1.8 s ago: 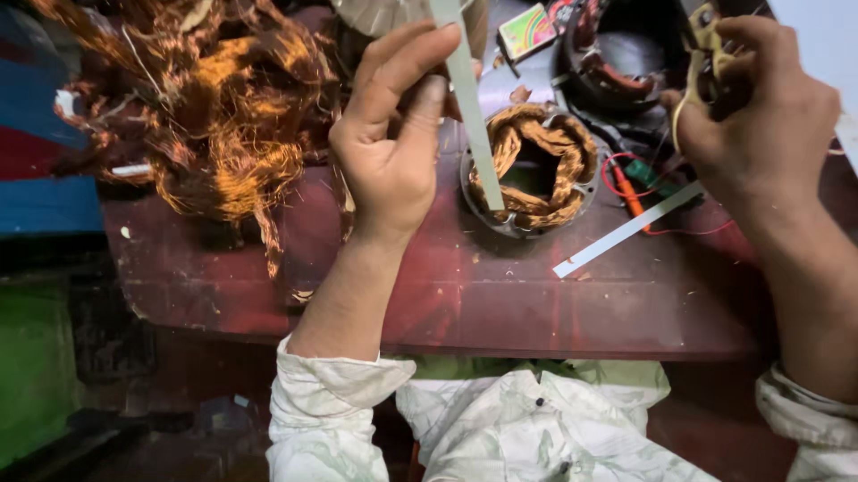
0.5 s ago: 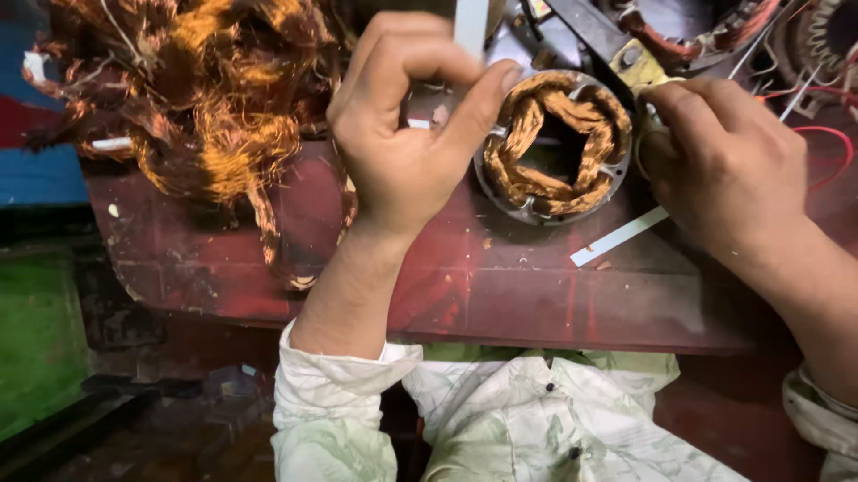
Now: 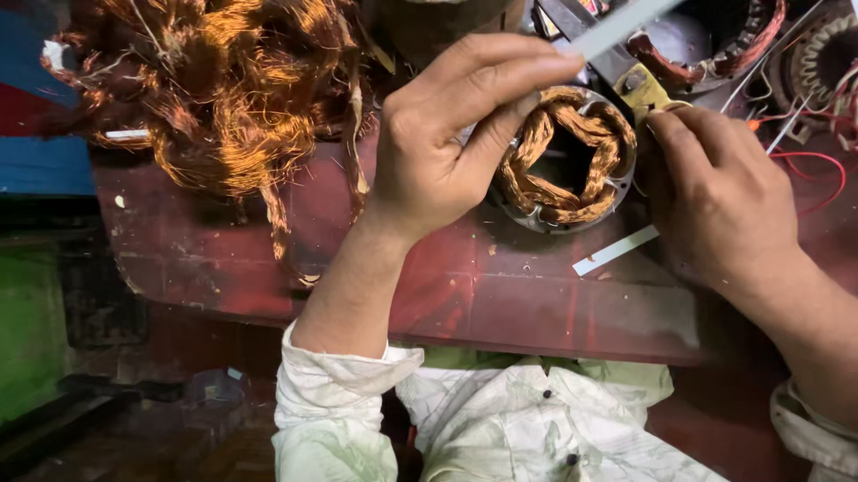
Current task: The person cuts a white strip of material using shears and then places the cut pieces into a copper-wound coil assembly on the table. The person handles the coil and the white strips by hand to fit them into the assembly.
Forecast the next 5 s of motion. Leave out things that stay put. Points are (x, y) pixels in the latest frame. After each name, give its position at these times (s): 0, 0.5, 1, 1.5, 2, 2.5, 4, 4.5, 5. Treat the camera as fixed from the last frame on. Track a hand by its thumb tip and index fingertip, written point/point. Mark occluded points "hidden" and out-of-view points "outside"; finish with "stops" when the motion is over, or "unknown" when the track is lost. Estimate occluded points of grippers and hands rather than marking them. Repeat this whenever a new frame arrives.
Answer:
brass-handled shears: (638, 88) (606, 92) stops
long white insulation strip: (622, 24) (648, 137) (700, 145) (608, 163) (638, 162) (623, 157) (531, 231) (557, 229) (590, 228)
copper-wound stator coil: (563, 159) (563, 159) (563, 159) (563, 159) (561, 162) (548, 179) (542, 177) stops
left hand: (537, 93)/(558, 67) (537, 104)/(553, 90) (562, 136)/(579, 104) (553, 164)/(566, 111) (499, 210)/(507, 141) (491, 252)/(484, 201) (489, 212)/(498, 204) (543, 265)/(536, 216) (537, 252)/(537, 211)
right hand: (649, 162)/(655, 112) (655, 147)/(651, 129) (651, 197)/(781, 144) (659, 166)/(650, 159) (692, 151)/(692, 142) (677, 167)/(668, 148) (569, 230)/(547, 215) (591, 227)/(575, 208) (633, 248)/(621, 209)

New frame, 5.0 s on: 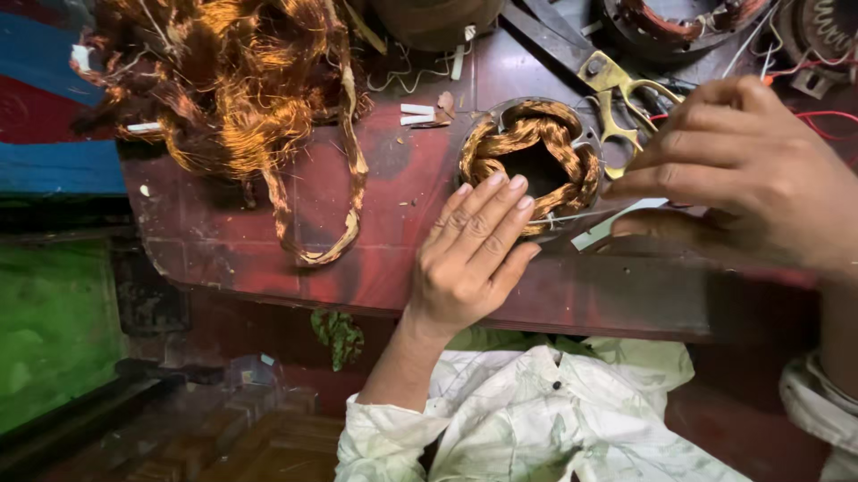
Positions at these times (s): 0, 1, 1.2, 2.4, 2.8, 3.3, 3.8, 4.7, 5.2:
long white insulation strip: (583, 214) (583, 112) (585, 112) (593, 155) (555, 114) (541, 116) (562, 124) hidden hidden
left hand: (530, 240)/(527, 198) (532, 240)/(536, 204) (530, 241)/(533, 206) (548, 248)/(558, 208) (548, 246)/(558, 206) (550, 249)/(557, 209) (548, 252)/(561, 213) (538, 242)/(544, 205) (534, 242)/(536, 213)
right hand: (629, 233)/(615, 193) (622, 182)/(582, 168) (616, 185)/(582, 165) (593, 110)/(605, 107) (577, 126)/(583, 108) (561, 132)/(568, 124) (580, 152)/(590, 70) (546, 184)/(542, 84) (541, 191)/(542, 86)

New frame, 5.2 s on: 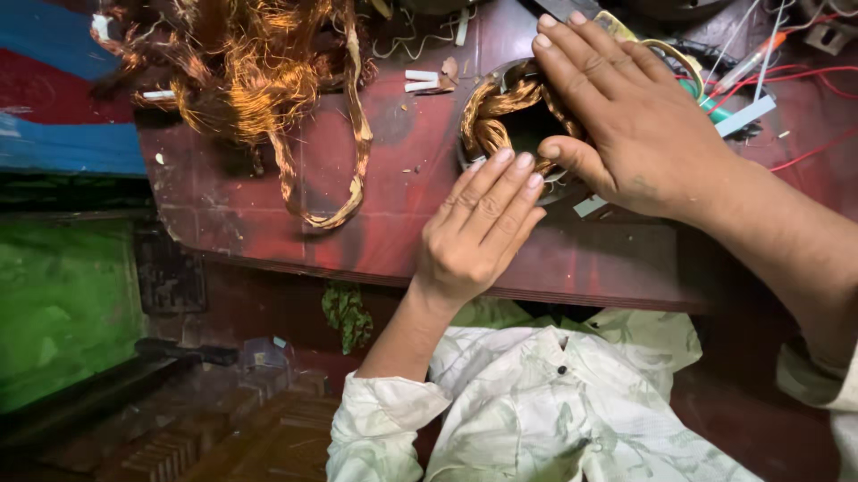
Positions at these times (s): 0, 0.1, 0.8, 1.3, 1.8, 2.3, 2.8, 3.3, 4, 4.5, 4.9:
long white insulation strip: hidden hidden hidden (536, 84) (530, 88) (596, 120) (586, 119) (586, 119) (586, 119) (586, 119) (581, 88)
shorter white insulation strip: (741, 118) (741, 118) (741, 118) (741, 118) (741, 118) (741, 118) (633, 184) (650, 182) (632, 48) (527, 185) (517, 189)
copper-wound stator coil: (523, 127) (524, 128) (523, 119) (513, 125) (507, 121) (541, 134) (536, 133) (540, 140) (548, 119) stops
left hand: (536, 206)/(536, 175) (538, 205)/(538, 175) (533, 201)/(533, 170) (523, 209)/(534, 180) (518, 209)/(541, 177) (549, 220)/(554, 181) (540, 230)/(520, 161) (490, 222)/(539, 153) (627, 173)/(562, 91) (480, 176)/(475, 163) (478, 118)/(478, 89)
right hand: (542, 152)/(544, 42) (543, 150)/(545, 38) (545, 147)/(547, 36) (546, 159)/(554, 52) (541, 160)/(548, 58) (657, 116)/(647, 76) (682, 177)/(646, 134) (698, 162)/(691, 148) (671, 66)/(694, 46) (572, 201)/(574, 176) (572, 214)/(561, 202)

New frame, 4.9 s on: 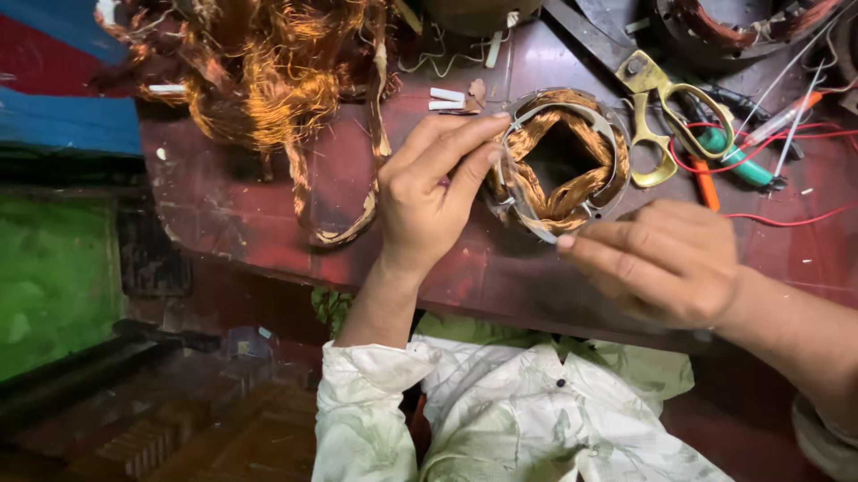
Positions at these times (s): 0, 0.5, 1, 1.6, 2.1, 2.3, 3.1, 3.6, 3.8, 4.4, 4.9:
long white insulation strip: (599, 123) (602, 123) (600, 122) (600, 121) (599, 122) (598, 120) (599, 121) (547, 71) (506, 139) (551, 81) (541, 79)
shorter white insulation strip: (527, 218) (518, 228) (505, 228) (509, 231) (512, 228) (512, 225) (516, 225) (519, 225) (536, 219) (542, 216) (521, 213)
left hand: (494, 145)/(498, 117) (503, 165)/(505, 146) (501, 170)/(502, 152) (499, 170)/(498, 151) (501, 171)/(500, 151) (501, 173)/(500, 153) (503, 178)/(503, 157) (503, 177)/(504, 162) (506, 178)/(504, 162) (511, 183)/(505, 163) (514, 186)/(507, 162)
right hand: (579, 248)/(570, 237) (561, 266)/(545, 255) (562, 272)/(543, 252) (560, 269)/(545, 254) (558, 260)/(550, 251) (565, 259)/(551, 247) (581, 274)/(554, 252) (583, 264)/(561, 244) (593, 229)/(583, 213) (611, 224)/(579, 201) (626, 230)/(576, 209)

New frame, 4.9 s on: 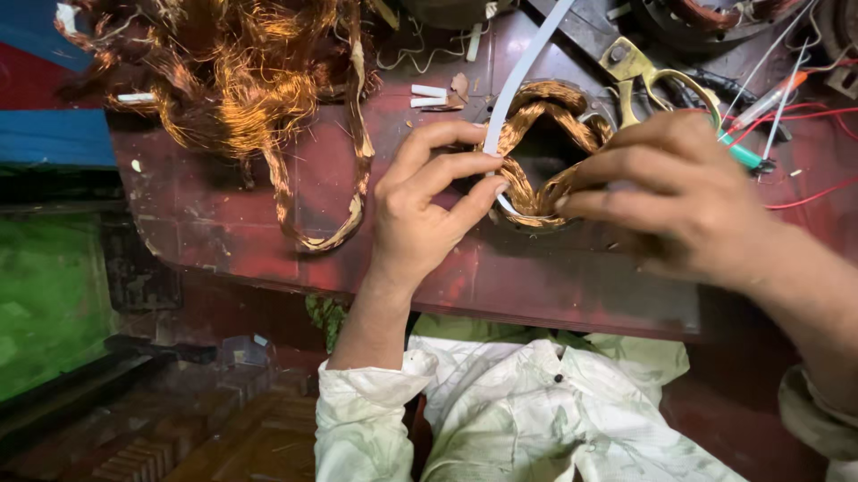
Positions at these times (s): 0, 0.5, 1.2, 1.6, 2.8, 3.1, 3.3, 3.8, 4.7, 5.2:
long white insulation strip: (523, 67) (522, 61) (525, 64) (526, 66) (510, 80) (523, 91) (526, 93) (531, 98) (516, 104) (560, 98)
shorter white insulation strip: (509, 208) (576, 197) (572, 208) (573, 207) (575, 207) (571, 209) (573, 210) (574, 206) (569, 208) (567, 210)
right hand: (616, 219)/(564, 201) (684, 201)/(636, 179) (635, 163)/(599, 154) (636, 158)/(601, 146) (555, 55)/(533, 39) (573, 102)/(561, 83) (564, 107)/(561, 84) (570, 105)/(583, 84) (548, 117)/(532, 92) (628, 119)/(622, 83)

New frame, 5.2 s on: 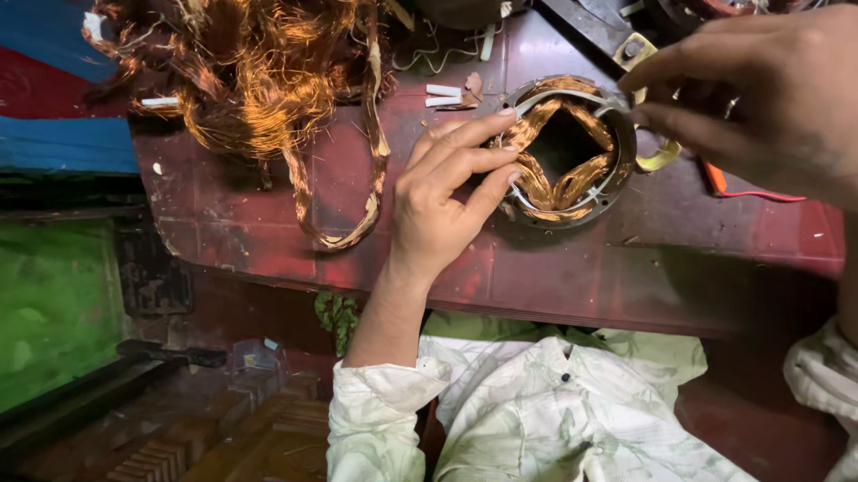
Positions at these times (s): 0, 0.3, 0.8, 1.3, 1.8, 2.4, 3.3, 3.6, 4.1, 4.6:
long white insulation strip: (570, 94) (574, 94) (583, 94) (585, 94) (590, 102) (571, 95) (576, 98) (580, 97) (583, 100) (583, 91)
left hand: (513, 169)/(508, 153) (514, 168)/(509, 151) (517, 164)/(511, 150) (519, 168)/(515, 152) (516, 170)/(514, 154) (523, 186)/(552, 169) (550, 246)/(552, 166) (561, 242)/(532, 173) (555, 242)/(563, 181) (568, 227)/(528, 191)
right hand: (638, 113)/(631, 78) (630, 115)/(634, 90) (624, 108)/(627, 87) (613, 119)/(627, 104) (618, 145)/(612, 126) (634, 178)/(574, 167) (629, 207)/(575, 178) (639, 213)/(583, 188) (612, 235)/(589, 185) (569, 236)/(583, 199)

